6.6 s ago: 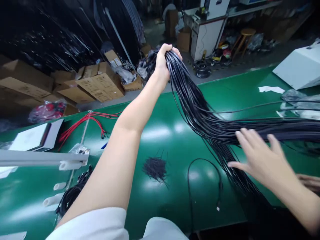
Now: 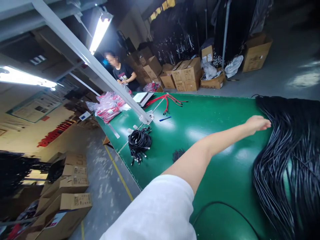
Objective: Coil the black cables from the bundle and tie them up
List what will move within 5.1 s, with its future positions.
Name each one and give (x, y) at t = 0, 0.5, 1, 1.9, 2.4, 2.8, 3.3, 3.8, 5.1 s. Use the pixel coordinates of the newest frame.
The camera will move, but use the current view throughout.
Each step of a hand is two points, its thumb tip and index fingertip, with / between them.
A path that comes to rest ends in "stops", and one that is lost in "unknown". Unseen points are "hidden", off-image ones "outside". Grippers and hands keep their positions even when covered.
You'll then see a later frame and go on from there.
bundle of long black cables: hidden hidden (289, 199) hidden hidden (264, 184) (282, 202) (282, 209) (286, 221)
clear plastic wrap band: hidden hidden outside hidden hidden (245, 225) outside outside outside

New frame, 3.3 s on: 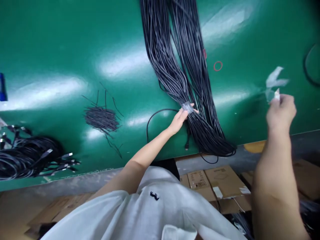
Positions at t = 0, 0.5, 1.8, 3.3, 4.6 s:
bundle of long black cables: (185, 73) (186, 80) (190, 86) (185, 84) (186, 80)
small white blade: (277, 95) (252, 112) (196, 124) (191, 121) (188, 116)
left hand: (188, 111)/(194, 105) (199, 109)/(193, 99) (192, 120)/(194, 106) stops
right hand: (268, 104)/(270, 101) (238, 117)/(234, 111) (196, 123)/(193, 120) (198, 119)/(193, 117) (191, 118)/(189, 113)

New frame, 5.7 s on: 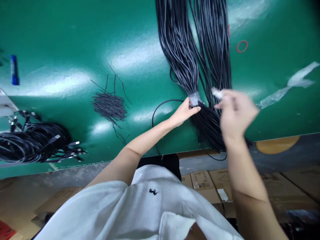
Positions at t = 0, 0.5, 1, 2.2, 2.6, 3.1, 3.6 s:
bundle of long black cables: (200, 67) (199, 71) (199, 73) (196, 68) (217, 5) stops
single black cable: (160, 105) (160, 105) (160, 105) (160, 105) (160, 105) (160, 105) (162, 114)
small white blade: (217, 93) (204, 106) (198, 106) (235, 97) (267, 90) (289, 86) (286, 77)
clear plastic wrap band: (194, 99) (194, 99) (194, 99) (184, 103) (176, 107) (256, 97) hidden
strip of clear plastic film: (290, 85) (290, 85) (290, 85) (290, 85) (290, 85) (290, 85) outside
left hand: (202, 104)/(199, 96) (201, 107)/(198, 91) (196, 109)/(198, 94) (195, 110)/(198, 92) (174, 103)/(181, 100) (177, 120)/(177, 106) (162, 127)/(161, 118)
right hand: (225, 100)/(220, 95) (209, 109)/(206, 104) (201, 109)/(199, 105) (242, 99)/(240, 92) (267, 97)/(276, 87) (269, 94)/(261, 93) (211, 110)/(223, 96)

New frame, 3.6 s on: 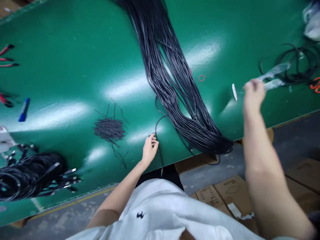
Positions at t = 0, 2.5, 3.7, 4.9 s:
single black cable: (156, 130) outside outside outside
left hand: (157, 142)/(156, 133) outside outside outside

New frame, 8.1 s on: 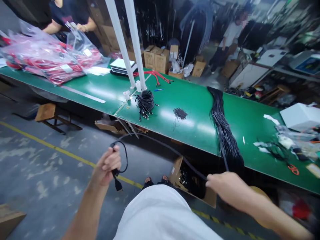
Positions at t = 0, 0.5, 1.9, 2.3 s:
single black cable: (120, 157) (157, 172) (161, 186) (142, 181)
left hand: (114, 150)/(116, 151) (159, 167)/(162, 172) (167, 187)/(167, 195) (130, 170)/(136, 178)
right hand: (209, 179)/(214, 187) (173, 152)/(170, 154) (173, 180)/(176, 185) (188, 164)/(190, 170)

